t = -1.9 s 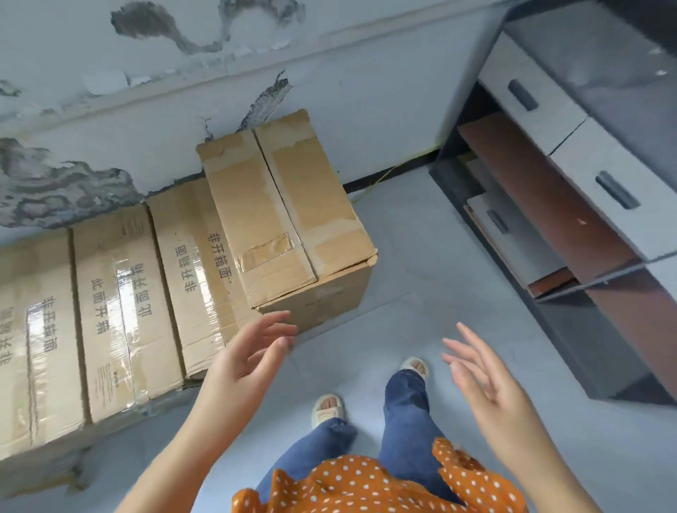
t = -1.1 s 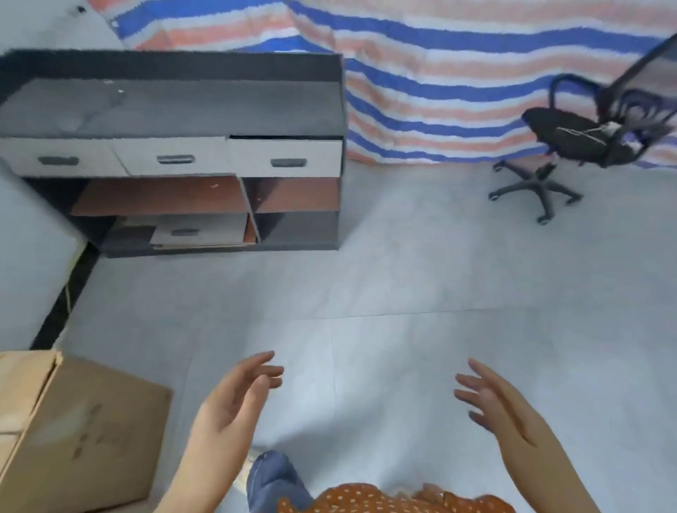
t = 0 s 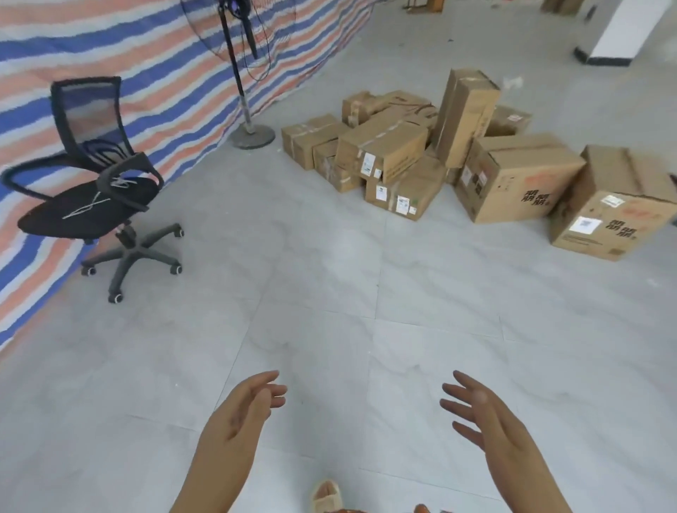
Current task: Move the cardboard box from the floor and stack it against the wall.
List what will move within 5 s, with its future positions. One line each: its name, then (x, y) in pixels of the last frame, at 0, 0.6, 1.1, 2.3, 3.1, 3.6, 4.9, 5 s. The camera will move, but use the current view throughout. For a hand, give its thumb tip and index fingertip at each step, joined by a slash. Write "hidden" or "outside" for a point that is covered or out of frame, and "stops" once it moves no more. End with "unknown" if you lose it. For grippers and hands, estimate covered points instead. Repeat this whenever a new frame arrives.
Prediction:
plain cardboard box with white tape strip: (383, 146) (383, 146) (383, 146) (383, 146) (383, 146) (382, 143) (405, 104) (404, 109)
left hand: (263, 396)/(283, 380) (444, 231)/(458, 225) (477, 180)/(487, 175) (450, 74)/(455, 71) (391, 101)/(394, 102) (375, 149)/(372, 157) (416, 106)/(422, 108) (423, 111)/(428, 113)
right hand: (472, 395)/(448, 378) (592, 260)/(569, 253) (590, 198)/(572, 197) (507, 73)/(498, 76) (435, 83)/(431, 90) (418, 127)/(419, 130) (426, 69)/(426, 74) (423, 72)/(423, 77)

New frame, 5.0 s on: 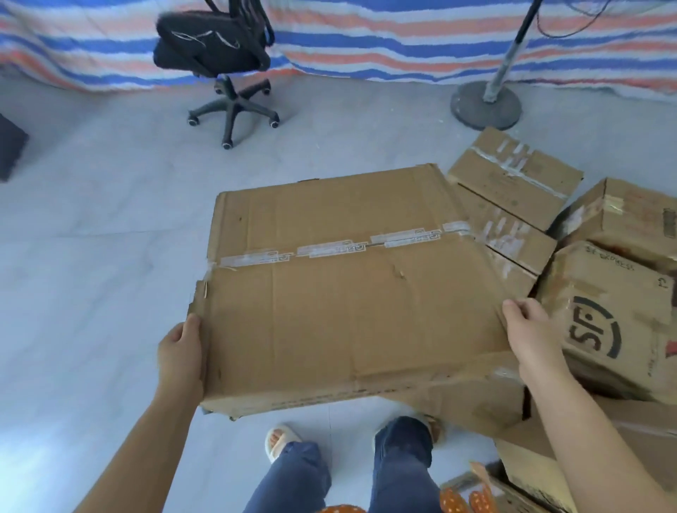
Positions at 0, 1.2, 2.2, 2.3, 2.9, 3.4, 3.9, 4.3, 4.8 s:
plain cardboard box with white tape strip: (352, 286) outside outside outside outside outside outside outside outside
left hand: (196, 319)/(199, 336) outside outside outside outside outside outside outside outside
right hand: (508, 297)/(502, 305) (44, 156)/(48, 167) outside outside outside outside outside outside outside

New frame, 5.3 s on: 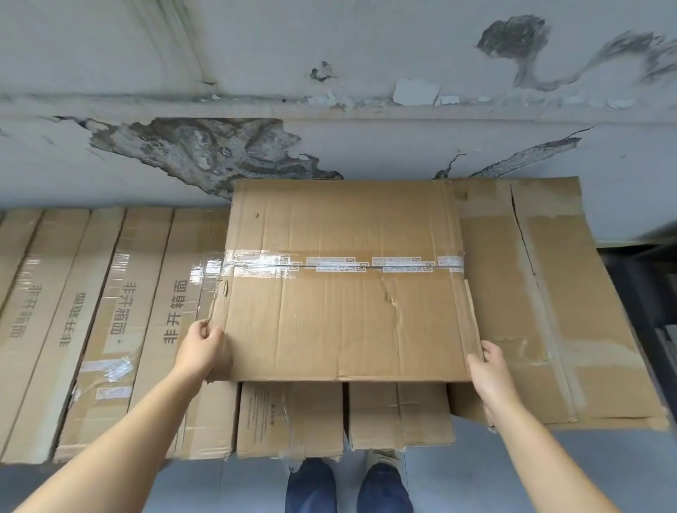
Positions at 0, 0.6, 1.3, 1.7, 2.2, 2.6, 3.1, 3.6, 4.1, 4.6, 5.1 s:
plain cardboard box with white tape strip: (346, 279) (337, 304) (337, 304) (337, 304) hidden hidden hidden hidden hidden hidden hidden
left hand: (218, 328)/(213, 324) outside/(242, 500) outside outside unknown
right hand: (471, 355)/(480, 340) outside/(598, 502) outside unknown

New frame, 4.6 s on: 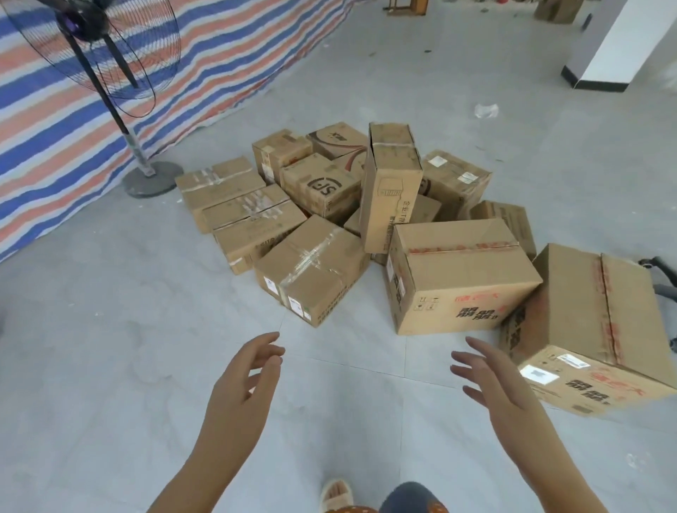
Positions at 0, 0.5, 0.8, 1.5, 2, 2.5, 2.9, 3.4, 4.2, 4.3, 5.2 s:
cardboard box with green logos and printed text: (390, 185) (390, 185) (390, 185) (390, 185) (378, 184) (342, 191) (324, 214) (317, 210) (260, 245) (250, 271) outside
left hand: (272, 362)/(285, 341) (328, 217)/(336, 203) (354, 166)/(359, 156) (384, 118)/(386, 119) (396, 148)/(396, 152) (343, 149)/(340, 148) (300, 164)/(295, 167) (278, 155)/(277, 159) (231, 258)/(233, 263) (221, 297)/(224, 302) outside
right hand: (475, 362)/(461, 342) (448, 206)/(440, 198) (443, 152)/(436, 149) (424, 133)/(420, 132) (408, 154)/(402, 154) (362, 167)/(356, 166) (375, 210)/(377, 218) (379, 187)/(380, 192) (307, 151)/(303, 155) (294, 168)/(290, 173) (11, 400)/(9, 403)

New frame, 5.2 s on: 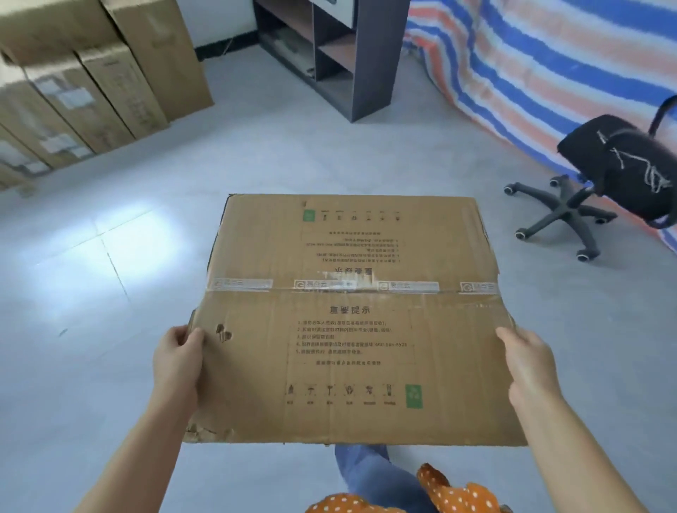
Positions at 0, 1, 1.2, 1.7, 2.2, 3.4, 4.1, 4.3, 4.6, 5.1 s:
cardboard box with green logos and printed text: (351, 315) (73, 105) (70, 68) (30, 30) outside outside outside stops
left hand: (197, 328)/(198, 325) outside outside outside outside outside outside outside outside outside
right hand: (498, 330)/(495, 328) (175, 80)/(185, 89) (163, 40)/(167, 48) (105, 1)/(105, 2) outside outside outside outside outside outside

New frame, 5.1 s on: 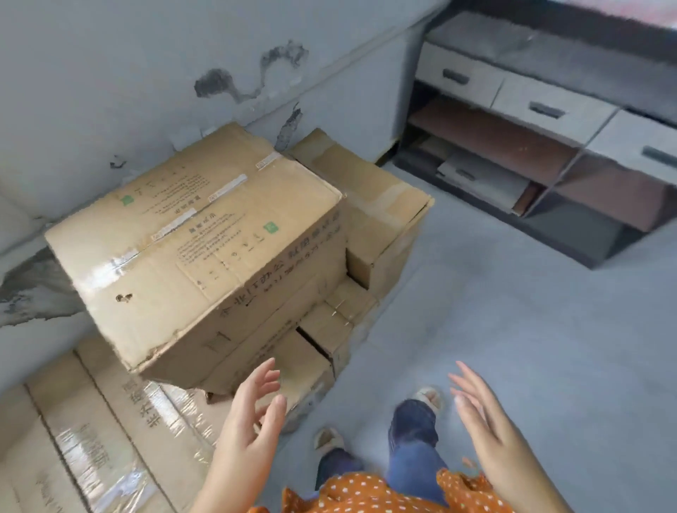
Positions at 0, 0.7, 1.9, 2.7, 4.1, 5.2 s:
left hand: (281, 396)/(282, 361) outside unknown

